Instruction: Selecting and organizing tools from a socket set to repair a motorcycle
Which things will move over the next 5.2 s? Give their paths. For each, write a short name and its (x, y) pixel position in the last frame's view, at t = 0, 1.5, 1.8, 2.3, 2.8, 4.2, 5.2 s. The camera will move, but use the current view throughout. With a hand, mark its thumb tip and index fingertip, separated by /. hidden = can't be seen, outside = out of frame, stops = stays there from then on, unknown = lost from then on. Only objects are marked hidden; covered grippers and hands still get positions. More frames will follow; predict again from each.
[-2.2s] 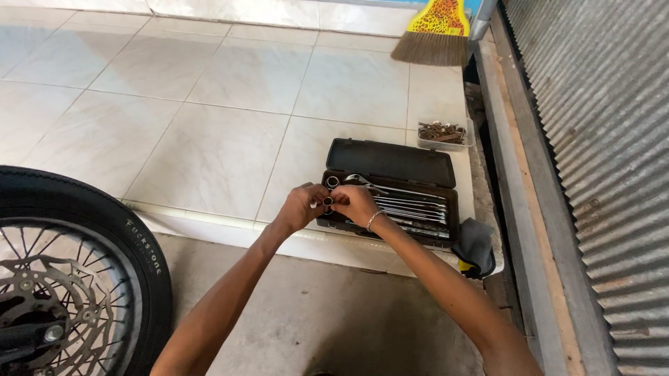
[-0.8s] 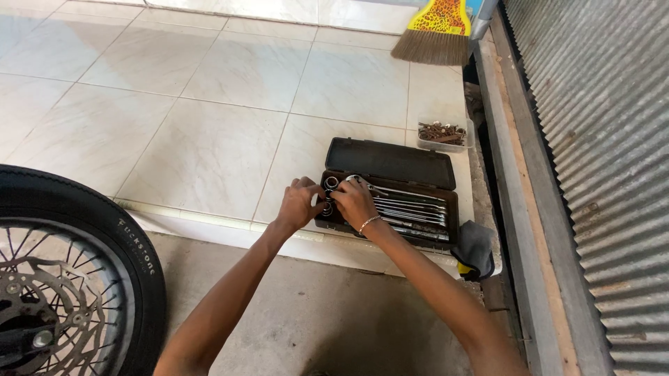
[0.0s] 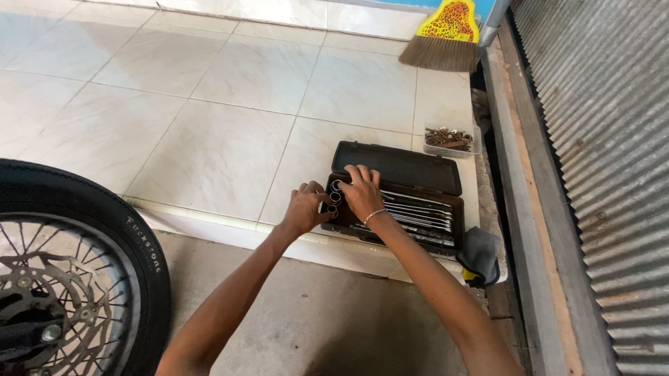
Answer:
left hand: (329, 217)/(328, 205) (323, 168)/(322, 154) (322, 157)/(314, 137) (256, 67)/(240, 27) outside unknown
right hand: (346, 190)/(340, 186) (360, 174)/(360, 169) (387, 161)/(386, 154) (457, 52)/(451, 52) outside outside unknown

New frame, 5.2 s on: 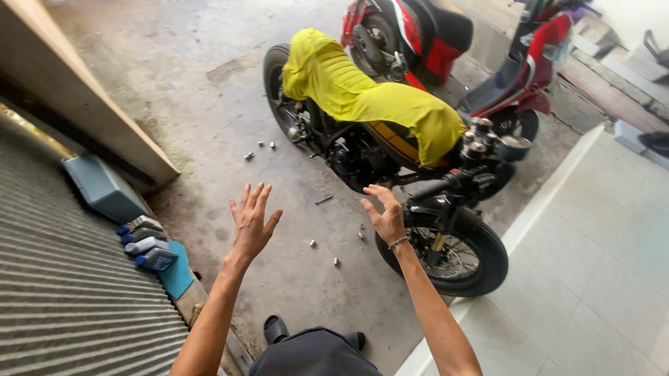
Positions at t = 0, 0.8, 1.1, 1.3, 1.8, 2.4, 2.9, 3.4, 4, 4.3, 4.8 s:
left hand: (280, 212)/(269, 187) (235, 128)/(221, 111) (220, 117)/(208, 100) (212, 135)/(199, 119) (193, 73)/(185, 57) (208, 28)/(203, 13) outside outside outside outside outside
right hand: (363, 200)/(366, 188) (313, 102)/(315, 95) (301, 86)/(302, 78) (298, 99)/(299, 92) (267, 66)/(269, 62) (266, 32)/(269, 28) (258, 1)/outside outside outside/(302, 1) outside outside

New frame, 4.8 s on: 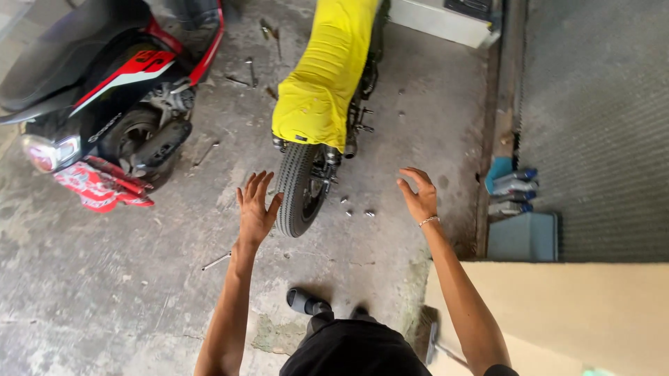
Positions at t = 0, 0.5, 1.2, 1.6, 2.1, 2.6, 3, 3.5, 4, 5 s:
chrome socket: (344, 200) (344, 200) (344, 200) (344, 200) (344, 200) (344, 200) (344, 200) (344, 200) (340, 203) (366, 208)
left hand: (281, 195)/(272, 173) (328, 230)/(322, 206) (323, 268)/(320, 244) (315, 254)/(315, 230) (371, 213)/(373, 191) (361, 211)/(363, 199) (345, 205)/(347, 194) (338, 204)/(338, 195) (337, 206)/(338, 199) (364, 209)/(363, 206)
right hand: (399, 179)/(401, 171) (433, 228)/(435, 217) (425, 260)/(428, 249) (419, 249)/(424, 239) (420, 203)/(422, 195) (387, 204)/(387, 199) (363, 207)/(362, 203) (350, 203)/(350, 201) (347, 206)/(343, 200) (368, 216)/(370, 205)

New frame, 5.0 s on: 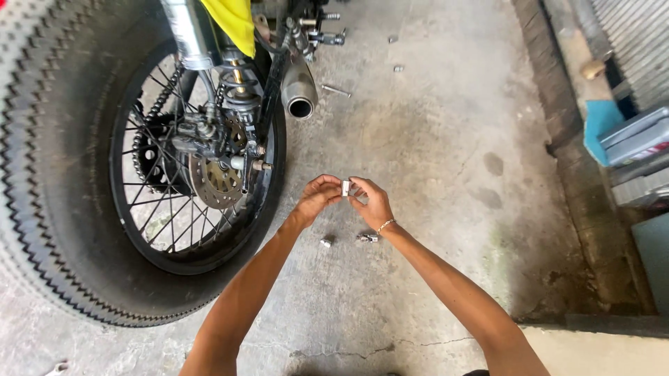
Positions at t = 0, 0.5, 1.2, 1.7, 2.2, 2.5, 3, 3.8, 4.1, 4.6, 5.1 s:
chrome socket: (346, 188) (348, 197) (364, 153) hidden hidden hidden hidden hidden hidden hidden hidden
left hand: (340, 189)/(340, 183) (342, 196)/(347, 181) (356, 176)/(358, 163) outside unknown
right hand: (349, 199)/(351, 177) (350, 201)/(350, 180) (359, 177)/(361, 165) (455, 7)/outside unknown

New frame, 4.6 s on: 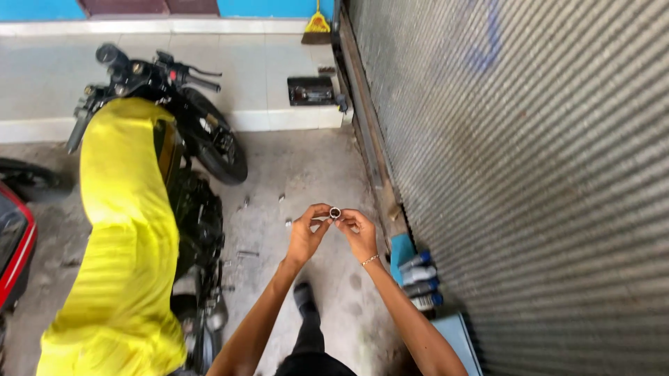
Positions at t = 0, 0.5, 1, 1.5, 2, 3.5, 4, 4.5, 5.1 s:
chrome socket: (336, 213) (340, 114) (344, 70) (372, 14) outside (354, 1) (353, 28) stops
grey and yellow cloth: (342, 102) (342, 102) (342, 102) (342, 102) (342, 102) (342, 102) (342, 102) (355, 98) (355, 86)
left hand: (331, 220)/(329, 208) (337, 117)/(337, 106) (342, 71)/(342, 63) (372, 17)/(370, 7) outside outside (353, 29)/(353, 24) stops
right hand: (337, 222)/(339, 213) (342, 125)/(342, 118) (345, 80)/(346, 74) (374, 21)/(374, 16) outside (356, 6)/(356, 5) (356, 33)/(355, 32) (360, 55)/(365, 60) (360, 60)/(360, 57)

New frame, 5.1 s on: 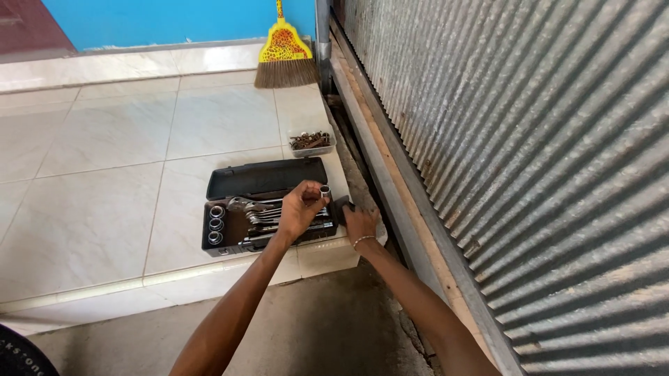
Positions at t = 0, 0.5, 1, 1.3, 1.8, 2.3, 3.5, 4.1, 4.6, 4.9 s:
chrome socket: (325, 191) (334, 188) (327, 183) (331, 186) (330, 182) (332, 173) (343, 190) (337, 182) (337, 184) (343, 198)
grey and yellow cloth: (344, 211) (344, 192) (341, 196) (344, 200) (356, 202) (357, 195) (355, 196) (353, 205) (350, 202) (353, 197)
left hand: (327, 200)/(323, 190) (336, 194)/(331, 187) (328, 193)/(328, 181) (331, 195)/(332, 184) (331, 187)/(328, 179) (328, 178)/(325, 164) (346, 202)/(348, 181) (342, 195)/(338, 175) (340, 194)/(337, 171) (345, 207)/(347, 185)
right hand: (352, 221)/(349, 212) (343, 201)/(348, 183) (349, 191)/(342, 185) (342, 195)/(345, 183) (353, 199)/(352, 182) (363, 197)/(354, 180) (359, 194)/(353, 179) (355, 199)/(350, 186) stops

